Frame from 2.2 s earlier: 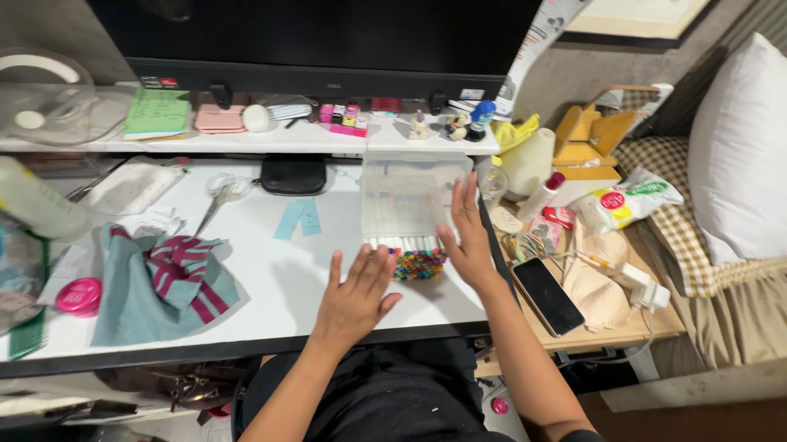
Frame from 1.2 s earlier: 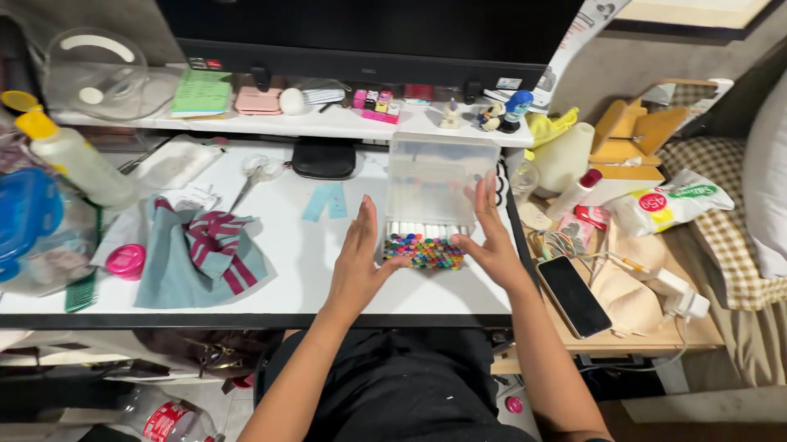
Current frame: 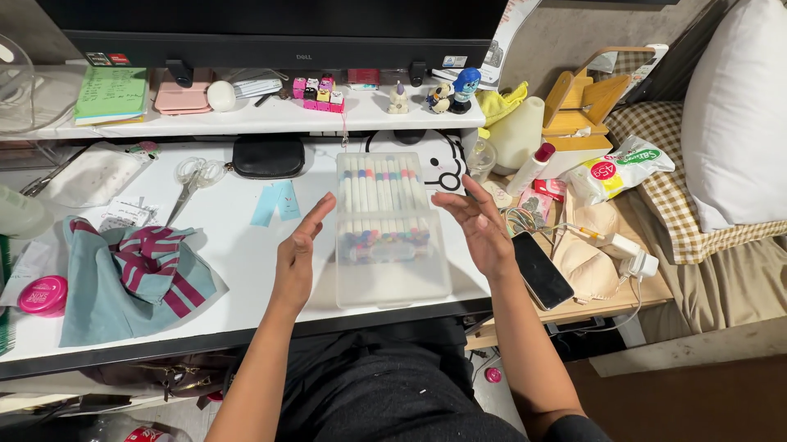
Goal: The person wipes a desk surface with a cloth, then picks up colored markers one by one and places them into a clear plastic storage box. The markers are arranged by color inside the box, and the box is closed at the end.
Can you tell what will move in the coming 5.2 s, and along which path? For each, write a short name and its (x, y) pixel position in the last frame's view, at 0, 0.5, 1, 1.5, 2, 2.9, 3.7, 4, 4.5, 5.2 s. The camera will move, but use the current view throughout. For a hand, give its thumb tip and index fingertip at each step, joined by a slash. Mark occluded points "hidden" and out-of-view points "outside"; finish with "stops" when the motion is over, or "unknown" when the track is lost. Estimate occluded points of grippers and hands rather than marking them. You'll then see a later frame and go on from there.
clear plastic box of colored markers: (389, 223) (393, 217) (382, 212) (385, 213) (383, 209) stops
left hand: (298, 237)/(328, 200) (352, 244)/(341, 222) (343, 185)/(330, 214) (370, 260)/(355, 207) (374, 250)/(353, 204) (382, 242)/(375, 209) (387, 250)/(379, 215) (387, 250)/(378, 211) (366, 234)/(349, 200) (361, 230)/(352, 213)
right hand: (476, 220)/(460, 178) (460, 225)/(430, 226) (442, 199)/(432, 174) (420, 245)/(429, 194) (397, 245)/(426, 197) (399, 247)/(440, 179) (394, 246)/(412, 202) (390, 242)/(410, 203) (406, 247)/(449, 178) (404, 233)/(442, 188)

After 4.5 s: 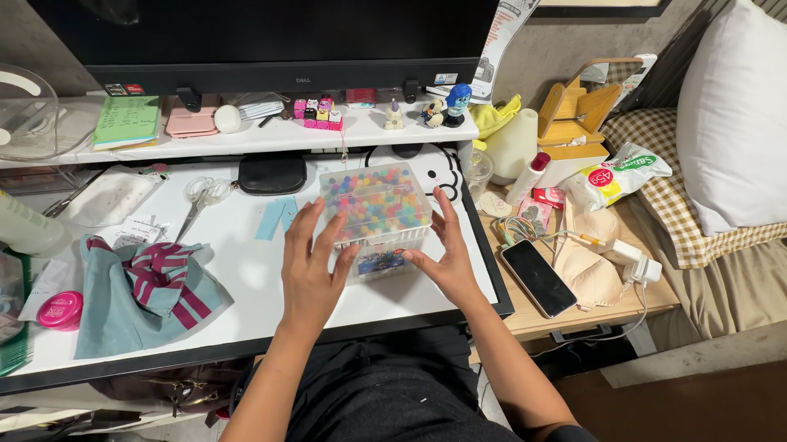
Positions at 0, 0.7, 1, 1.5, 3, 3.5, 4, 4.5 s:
clear plastic box of colored markers: (375, 220) (374, 218) (374, 216) (374, 215) (368, 207) (367, 206) (366, 218) (335, 240)
left hand: (360, 246)/(342, 213) (355, 242)/(345, 226) (357, 244)/(346, 227) (365, 242)/(349, 222) (356, 235)/(343, 216) (355, 241)/(343, 214) (373, 272)/(318, 209) (341, 310)/(268, 243)
right hand: (400, 257)/(440, 190) (398, 244)/(431, 199) (397, 248)/(422, 208) (394, 241)/(419, 211) (387, 239)/(395, 229) (389, 236)/(408, 205) (419, 224)/(417, 201) (398, 224)/(374, 211)

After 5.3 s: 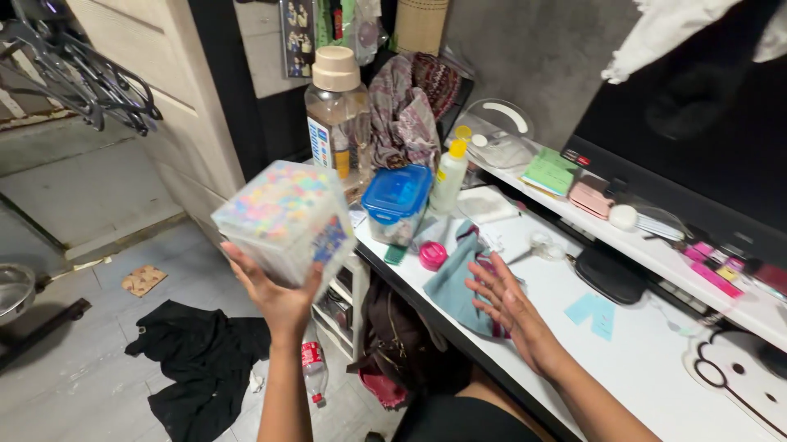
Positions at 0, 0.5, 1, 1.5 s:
clear plastic box of colored markers: (288, 226) (275, 153) (284, 108) (277, 126)
left hand: (321, 265)/(223, 246) (306, 191)/(240, 161) (304, 146)/(258, 114) (304, 164)/(262, 147)
right hand: (511, 292)/(494, 254) (489, 280)/(471, 251) (480, 240)/(464, 215) (493, 220)/(474, 199)

